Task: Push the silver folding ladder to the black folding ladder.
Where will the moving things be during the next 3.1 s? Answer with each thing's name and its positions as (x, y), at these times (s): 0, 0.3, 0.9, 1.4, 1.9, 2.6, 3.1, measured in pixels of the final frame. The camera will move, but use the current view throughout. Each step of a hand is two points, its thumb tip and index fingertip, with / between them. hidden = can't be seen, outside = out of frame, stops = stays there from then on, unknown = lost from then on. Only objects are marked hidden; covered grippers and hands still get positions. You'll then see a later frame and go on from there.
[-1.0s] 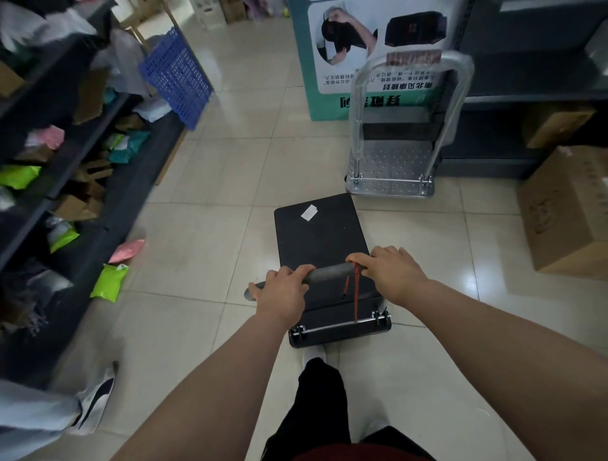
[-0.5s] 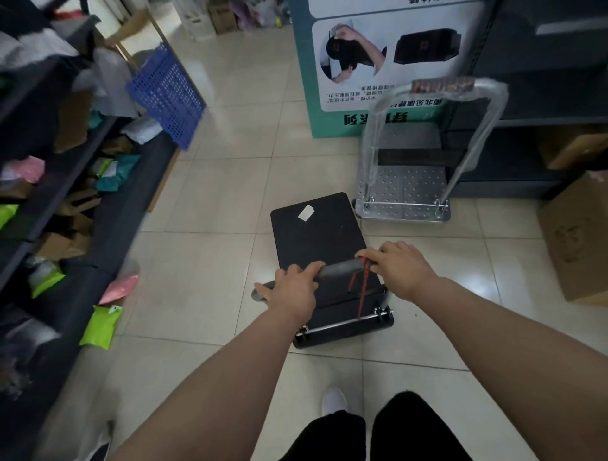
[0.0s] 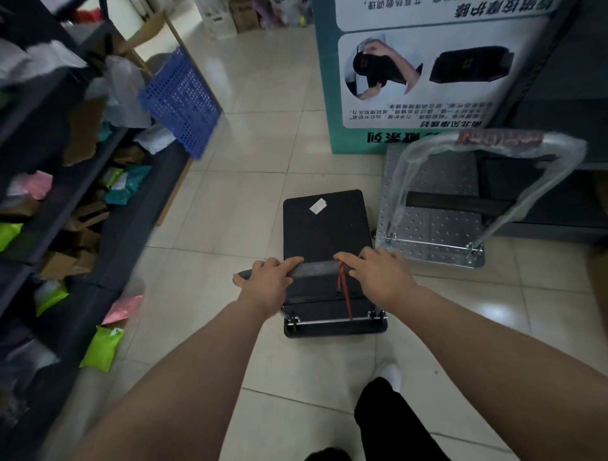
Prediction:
black folding platform cart: (330, 255) (330, 219) (314, 160) (320, 146) (328, 147) (377, 145) (377, 145)
left hand: (285, 273)/(299, 256) (292, 230)/(306, 211) (282, 152)/(295, 145) (296, 136)/(308, 128) (326, 127)/(332, 114) (452, 142)/(456, 137) (452, 134)/(457, 109)
right hand: (351, 266)/(336, 251) (356, 218)/(342, 203) (330, 154)/(324, 142) (341, 137)/(336, 127) (364, 132)/(368, 118) (525, 156)/(509, 127) (521, 130)/(513, 106)

